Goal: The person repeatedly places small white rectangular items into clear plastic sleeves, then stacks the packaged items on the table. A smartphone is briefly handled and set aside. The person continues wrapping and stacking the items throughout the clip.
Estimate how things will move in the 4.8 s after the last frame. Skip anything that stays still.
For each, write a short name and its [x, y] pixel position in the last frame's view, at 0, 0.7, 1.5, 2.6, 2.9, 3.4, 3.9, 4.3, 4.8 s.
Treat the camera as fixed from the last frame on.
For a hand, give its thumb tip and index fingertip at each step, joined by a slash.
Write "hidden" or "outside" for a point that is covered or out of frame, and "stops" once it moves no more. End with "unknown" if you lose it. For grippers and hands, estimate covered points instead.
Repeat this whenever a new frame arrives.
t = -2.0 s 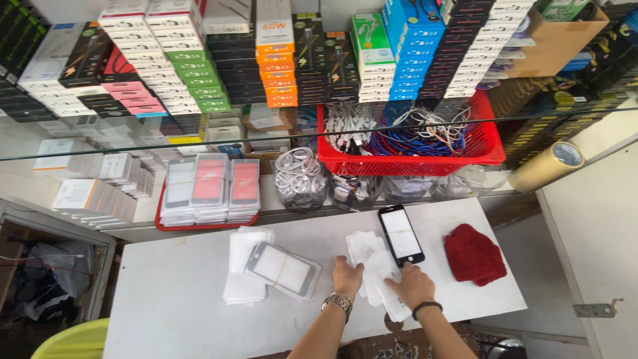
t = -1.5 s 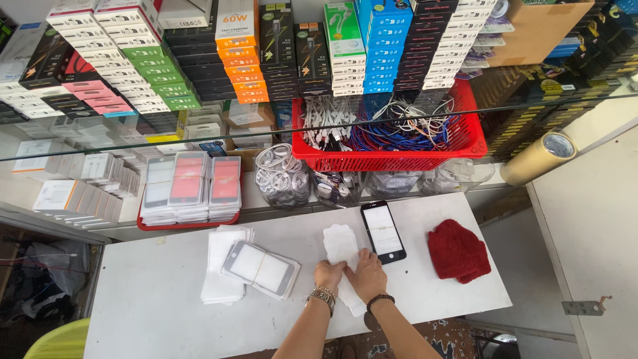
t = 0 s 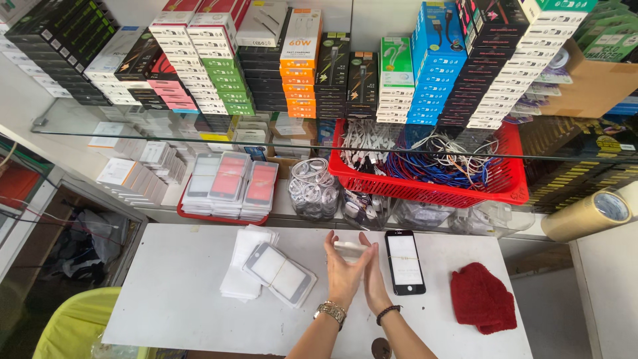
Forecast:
stack of white backing cards: [350, 247] [328, 225] [320, 241] [336, 251] [335, 236] [389, 253] [404, 254] [412, 262] [412, 262]
bundle of sleeved screen protectors: [280, 273] [280, 273] [280, 273] [280, 273] [280, 273] [280, 273] [280, 273] [263, 267] [287, 262]
thin rubber band: [278, 271] [278, 271] [278, 271] [278, 271] [278, 271] [278, 271] [284, 268] [289, 265] [295, 262]
thin rubber band: hidden hidden hidden [365, 211] [337, 231] [390, 254] [403, 258] [412, 261] [412, 261]
left hand: [370, 249]/[331, 231] [323, 203]/[326, 212] [326, 230]/[334, 235] [347, 260]/[338, 221] [348, 232]/[348, 224] [395, 236]/[394, 242] [266, 243]/[266, 241] [233, 246]/[234, 241] [248, 242]/[252, 245]
right hand: [377, 245]/[362, 235] [345, 244]/[353, 209] [360, 270]/[364, 265] [373, 204]/[370, 213] [348, 222]/[349, 225] [388, 259]/[400, 238] [386, 261]/[415, 229] [276, 297]/[289, 246] [289, 275]/[323, 243]

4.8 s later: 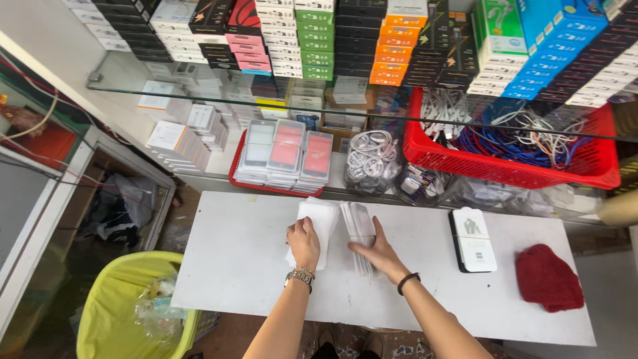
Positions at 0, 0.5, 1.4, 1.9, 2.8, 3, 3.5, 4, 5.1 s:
bundle of sleeved screen protectors: [359, 237] [362, 239] [400, 242] [397, 253] [389, 244] [395, 246] stops
thin rubber band: [359, 236] [363, 233] [400, 196] [431, 239] [437, 239] stops
black-framed screen protector: hidden hidden hidden hidden [398, 232] [388, 222] [411, 227] [463, 204] [426, 248]
translucent white sleeve: hidden hidden hidden hidden [391, 232] [379, 222] [396, 231] [389, 242] [281, 223]
left hand: [306, 215]/[306, 217] [358, 216]/[370, 226] [385, 251]/[376, 218] [376, 257]/[373, 227] [371, 231]/[350, 204] [377, 198]/[379, 196] [403, 220]/[401, 221] [394, 229]/[386, 229] [340, 216]/[316, 200]
right hand: [350, 249]/[378, 218] [365, 237]/[375, 224] [397, 191]/[397, 185] [427, 244]/[428, 232] [396, 238]/[402, 235] [391, 230]/[389, 228] [417, 218]/[413, 213] [445, 209]/[447, 201] [402, 230]/[409, 225]

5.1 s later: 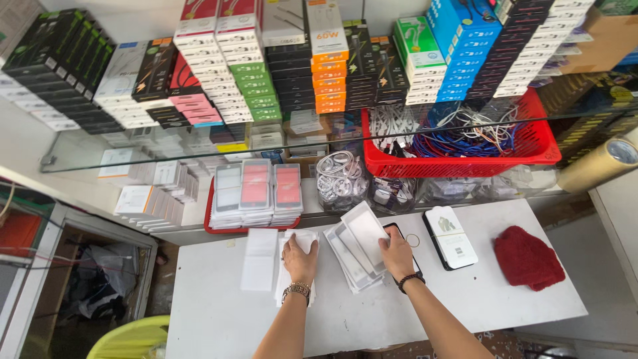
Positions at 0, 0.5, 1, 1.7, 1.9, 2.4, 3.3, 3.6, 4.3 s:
black-framed screen protector: [367, 236] [369, 242] [358, 231] [350, 235] [352, 241] [356, 246] [402, 236] [394, 253] [394, 258]
translucent white sleeve: [260, 259] [242, 258] [274, 256] [269, 267] [269, 267] [269, 267] hidden hidden hidden
translucent white sleeve: [367, 236] [369, 242] [357, 231] [350, 235] [352, 241] [356, 246] [295, 256] [273, 271] [278, 267]
left hand: [317, 239]/[291, 229] [263, 249]/[250, 234] [274, 247]/[262, 238] [351, 219]/[355, 220] [357, 230]/[353, 227] [363, 238]/[355, 236] [299, 238]/[287, 241] [282, 255]/[262, 257] [284, 252]/[265, 247]
right hand: [379, 240]/[385, 233] [378, 240]/[384, 235] [366, 234]/[370, 230] [360, 233]/[358, 225] [372, 207]/[368, 206] [371, 220]/[371, 223] [409, 227]/[411, 219] [397, 243]/[406, 227] [372, 236]/[373, 233]

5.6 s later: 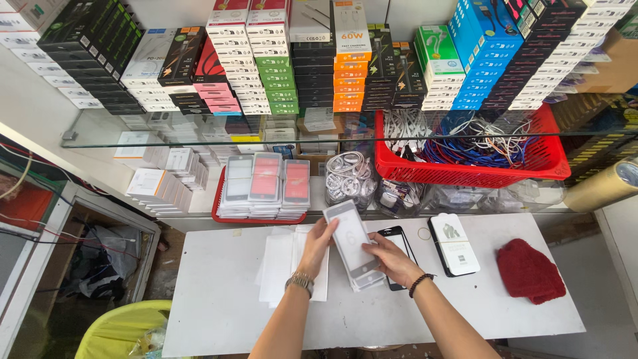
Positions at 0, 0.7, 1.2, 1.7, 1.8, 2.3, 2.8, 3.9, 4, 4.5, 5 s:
black-framed screen protector: [352, 239] [398, 207] [407, 256] [404, 255] [404, 255] [404, 255] [404, 255] hidden hidden hidden hidden
black-framed screen protector: hidden hidden [355, 252] [354, 249] [359, 247] [347, 236] [355, 244] [400, 254] [399, 255] [406, 255] [406, 255]
black-framed screen protector: hidden hidden hidden hidden hidden hidden hidden hidden hidden [368, 241] [360, 220]
translucent white sleeve: [352, 239] [355, 257] [275, 267] [276, 264] [275, 264] [273, 272] [273, 272] hidden hidden hidden hidden
translucent white sleeve: hidden hidden [355, 252] [354, 249] [359, 247] [347, 236] [355, 244] [280, 271] stops
translucent white sleeve: hidden hidden hidden hidden hidden hidden hidden hidden hidden [367, 241] [359, 230]
left hand: [335, 219]/[332, 214] [368, 241]/[366, 241] [285, 247]/[260, 238] [282, 245]/[254, 239] [281, 247]/[252, 241] [341, 217]/[336, 209] [365, 233]/[366, 233] [290, 262]/[258, 239] [291, 268]/[258, 232] [302, 244]/[268, 223] [362, 216]/[363, 215]
right hand: [364, 246]/[360, 241] [417, 188]/[414, 187] [396, 243]/[407, 217] [351, 272]/[374, 243] [357, 268]/[379, 243] [362, 244]/[363, 239] [377, 227]/[372, 226] [394, 251]/[412, 224] [395, 251]/[410, 225] [371, 247]/[375, 243] [365, 235]/[360, 228]

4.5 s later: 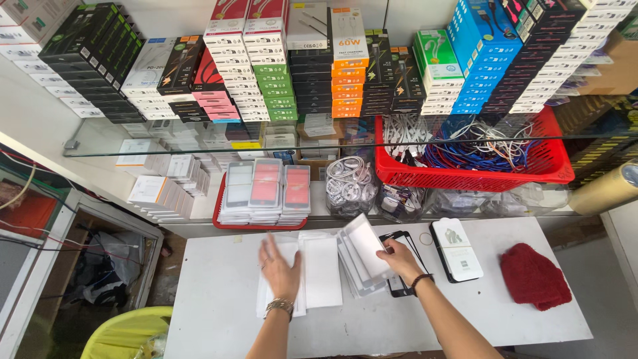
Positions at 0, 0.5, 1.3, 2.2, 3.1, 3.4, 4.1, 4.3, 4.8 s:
black-framed screen protector: [368, 246] [359, 226] [412, 263] [414, 270] [414, 270] hidden hidden hidden hidden
black-framed screen protector: hidden hidden hidden [354, 238] [417, 243] [404, 261] [413, 264] stops
black-framed screen protector: hidden hidden hidden hidden hidden hidden [361, 243] [349, 231] [369, 236]
translucent white sleeve: [368, 246] [359, 235] [281, 282] [276, 279] [276, 279] hidden hidden hidden hidden
translucent white sleeve: hidden hidden hidden [353, 238] [329, 260] [282, 283] stops
translucent white sleeve: hidden hidden hidden hidden hidden hidden [360, 243] [349, 231] [365, 244]
left hand: [302, 250]/[268, 228] [362, 221]/[364, 220] [289, 264]/[277, 252] [341, 226]/[335, 221] [337, 244]/[332, 238] [294, 259]/[274, 244] [330, 233]/[313, 223] [352, 214]/[355, 215] [373, 239]/[372, 237]
right hand: [373, 252]/[376, 248] [366, 240]/[361, 233] [398, 239]/[404, 222] [367, 246]/[367, 243] [418, 216]/[418, 210] [395, 253]/[410, 224] [370, 246]/[372, 242] [360, 252]/[356, 246] [376, 218]/[370, 213]

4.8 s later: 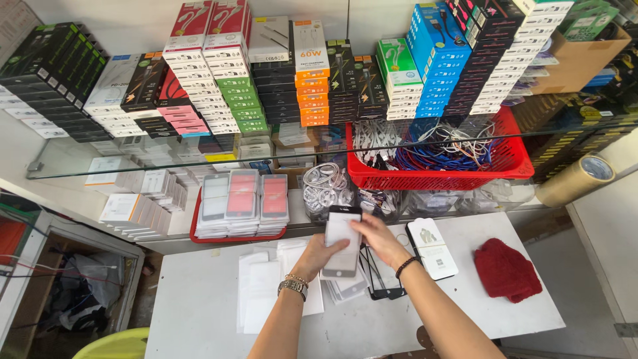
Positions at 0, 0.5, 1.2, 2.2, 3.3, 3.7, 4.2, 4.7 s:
black-framed screen protector: [343, 240] [387, 268] [390, 267] [390, 267] hidden hidden hidden hidden
black-framed screen protector: hidden hidden [347, 247] [365, 215] [391, 270] stops
black-framed screen protector: hidden hidden hidden hidden [348, 260] [336, 253] [342, 261] [391, 245]
translucent white sleeve: [341, 248] [268, 279] [258, 292] [258, 292] hidden hidden hidden hidden
translucent white sleeve: hidden hidden [348, 247] [340, 267] [258, 292] stops
translucent white sleeve: hidden hidden hidden hidden [348, 260] [336, 253] [343, 261] [307, 266]
left hand: [348, 243]/[348, 241] [273, 261]/[266, 254] [281, 250]/[252, 234] [350, 253]/[351, 258] [275, 263]/[235, 255] [344, 239]/[345, 238] [356, 262]/[350, 255] [314, 252]/[313, 247]
right hand: [350, 221]/[345, 217] [379, 248]/[386, 227] [347, 250]/[355, 244] [378, 204]/[377, 200] [352, 269]/[364, 256] [353, 255]/[355, 250] [363, 242]/[361, 237] [393, 208]/[391, 204]

